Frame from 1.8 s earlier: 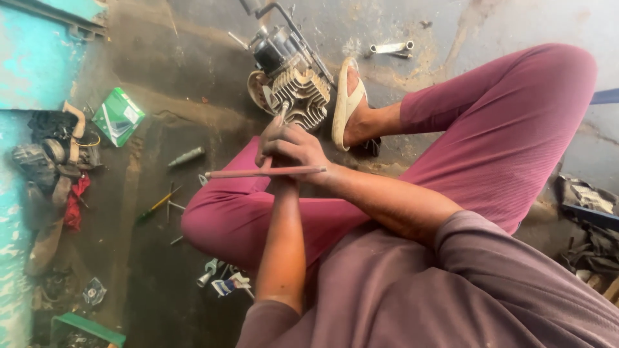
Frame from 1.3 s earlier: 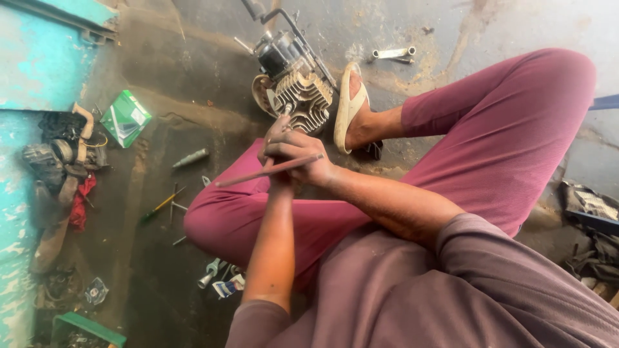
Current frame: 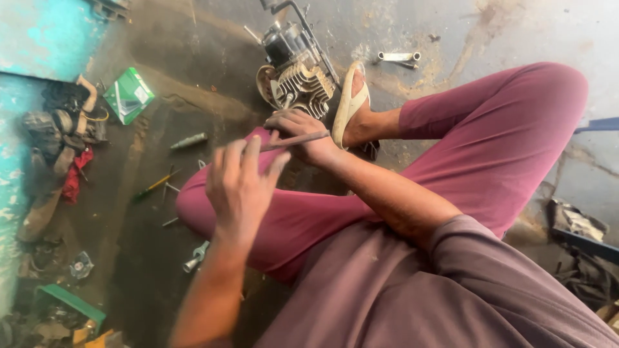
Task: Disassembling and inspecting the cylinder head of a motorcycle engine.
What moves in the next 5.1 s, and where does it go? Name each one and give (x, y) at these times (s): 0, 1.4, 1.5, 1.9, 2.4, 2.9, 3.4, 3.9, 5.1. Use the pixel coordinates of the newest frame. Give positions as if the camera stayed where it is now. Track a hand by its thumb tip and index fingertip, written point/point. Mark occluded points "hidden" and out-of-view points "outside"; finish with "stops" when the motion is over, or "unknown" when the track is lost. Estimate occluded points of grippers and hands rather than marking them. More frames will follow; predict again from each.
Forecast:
pink T-handle socket wrench: (274, 141) (277, 144) (276, 146) (255, 141) (263, 148) (269, 142) (266, 145) (275, 154) (268, 149)
left hand: (278, 147)/(259, 143) (285, 164)/(286, 166) (286, 162)/(277, 157) (253, 133)/(251, 145) (274, 156)/(254, 140) (261, 154)/(264, 164) (249, 132)/(256, 150) (286, 152)/(264, 163) (254, 151)/(261, 153)
right hand: (276, 141)/(269, 126) (269, 138)/(264, 121) (267, 139)/(262, 122) (265, 138)/(254, 125) (263, 143)/(256, 128) (257, 135)/(256, 122) (262, 145)/(258, 124) (266, 146)/(256, 129) (264, 136)/(258, 121)

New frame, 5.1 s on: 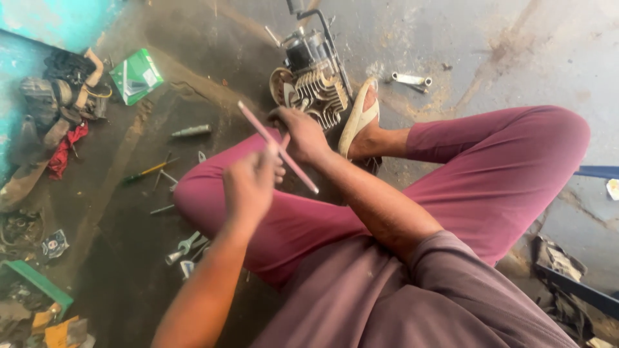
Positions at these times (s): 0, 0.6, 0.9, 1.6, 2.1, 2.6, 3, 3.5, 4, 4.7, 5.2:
pink T-handle socket wrench: (281, 145) (288, 147) (284, 146) (290, 159) (290, 154) (284, 133) (285, 136) (310, 157) (295, 169) (296, 159) (267, 155)
left hand: (272, 143)/(277, 147) (294, 147)/(303, 167) (287, 173)/(298, 174) (275, 168)/(286, 183) (296, 148)/(286, 171) (260, 154)/(281, 148) (294, 149)/(285, 139) (306, 156)/(308, 143) (304, 158)/(302, 148) (298, 155)/(298, 154) (286, 144)/(281, 143)
right hand: (277, 132)/(273, 117) (280, 130)/(274, 116) (277, 128)/(270, 116) (275, 147)/(274, 124) (286, 136)/(283, 113) (290, 148)/(284, 102) (272, 148)/(285, 121) (302, 200)/(270, 182) (288, 173)/(278, 154) (313, 162)/(322, 141) (324, 170)/(329, 158)

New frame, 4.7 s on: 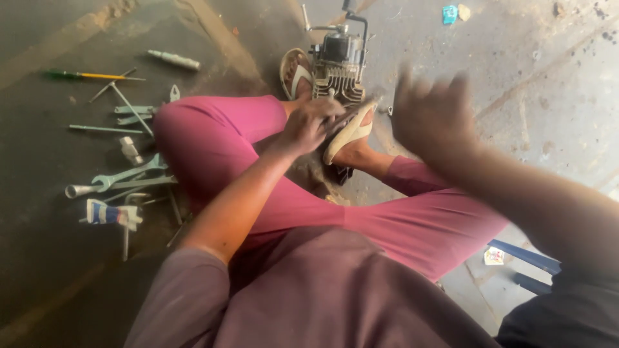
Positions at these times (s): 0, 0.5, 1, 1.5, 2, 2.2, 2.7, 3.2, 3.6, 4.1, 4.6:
pink T-handle socket wrench: (337, 121) (314, 102) (306, 85) (308, 86) (276, 99) (271, 99) (283, 81) (314, 70) (329, 65) (349, 90) (354, 84)
left hand: (340, 119)/(343, 117) (338, 102)/(334, 98) (327, 93)/(332, 89) (324, 90)/(325, 88) (297, 98)/(300, 99) (287, 96)/(291, 98) (302, 79)/(305, 81) (336, 76)/(334, 76) (349, 71)/(349, 70) (365, 91)/(374, 83) (369, 85)/(374, 74)
right hand: (384, 131)/(403, 116) (378, 144)/(384, 135) (433, 106)/(428, 75) (389, 121)/(388, 113) (344, 82)/(347, 83) (346, 84)/(347, 85) (352, 95)/(349, 81) (359, 100)/(357, 80) (394, 111)/(394, 99) (394, 109)/(394, 98) (385, 108)/(383, 99)

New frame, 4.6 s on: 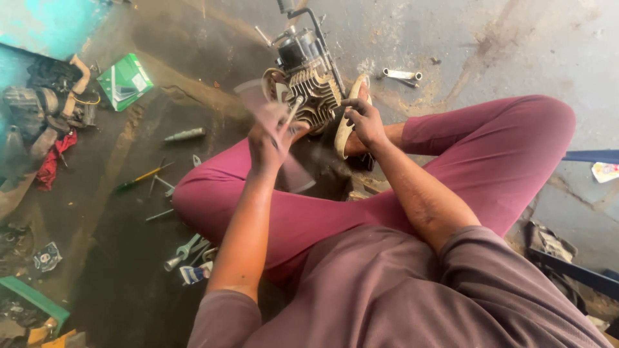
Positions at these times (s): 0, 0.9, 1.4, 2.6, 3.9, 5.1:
pink T-handle socket wrench: (280, 129) (272, 131) (274, 127) (357, 145) (368, 130) (463, 98)
finned cylinder head: (314, 96) (314, 96) (314, 96) (314, 96) (314, 96) (319, 112)
left hand: (296, 120)/(291, 111) (294, 117)/(292, 103) (299, 113)/(290, 103) (369, 128)/(366, 105) (330, 173)/(319, 143) (292, 112)/(290, 111)
right hand: (348, 111)/(342, 104) (349, 115)/(342, 109) (350, 118)/(343, 112) (370, 116)/(365, 118) (378, 111)/(375, 108) (327, 103)/(333, 96)

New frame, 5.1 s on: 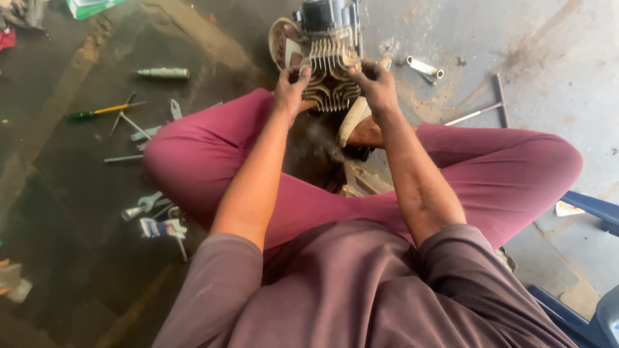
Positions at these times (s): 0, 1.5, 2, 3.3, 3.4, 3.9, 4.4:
finned cylinder head: (332, 77) (452, 58) outside outside outside outside outside
left hand: (310, 70)/(303, 68) (408, 46)/(391, 31) (158, 79)/(134, 68) (158, 82)/(143, 71) (160, 82)/(144, 71) (163, 72)/(150, 70) (165, 85)/(158, 77)
right hand: (352, 71)/(357, 64) (452, 61)/(468, 39) (443, 20)/(467, 5) outside outside (436, 15)/outside (545, 42)/(509, 18)

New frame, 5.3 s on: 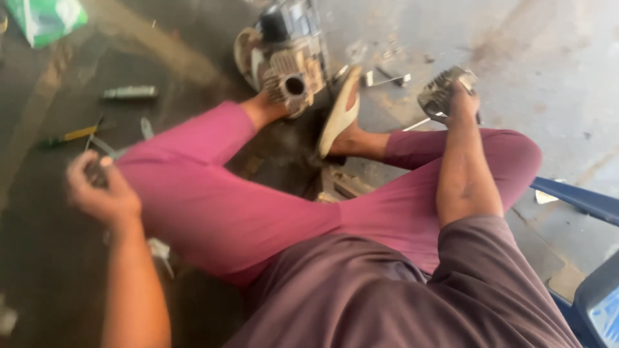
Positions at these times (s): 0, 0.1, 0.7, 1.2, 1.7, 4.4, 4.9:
left hand: (104, 164)/(96, 158) (102, 162)/(94, 159) (109, 161)/(90, 150) (309, 98)/(283, 50) (294, 86)/(286, 45) outside unknown
right hand: (454, 75)/(461, 72) (450, 75)/(460, 75) (448, 84)/(466, 84) (374, 74)/(383, 62) (315, 44)/(328, 31) (323, 36)/(340, 12) (324, 32)/(340, 10)

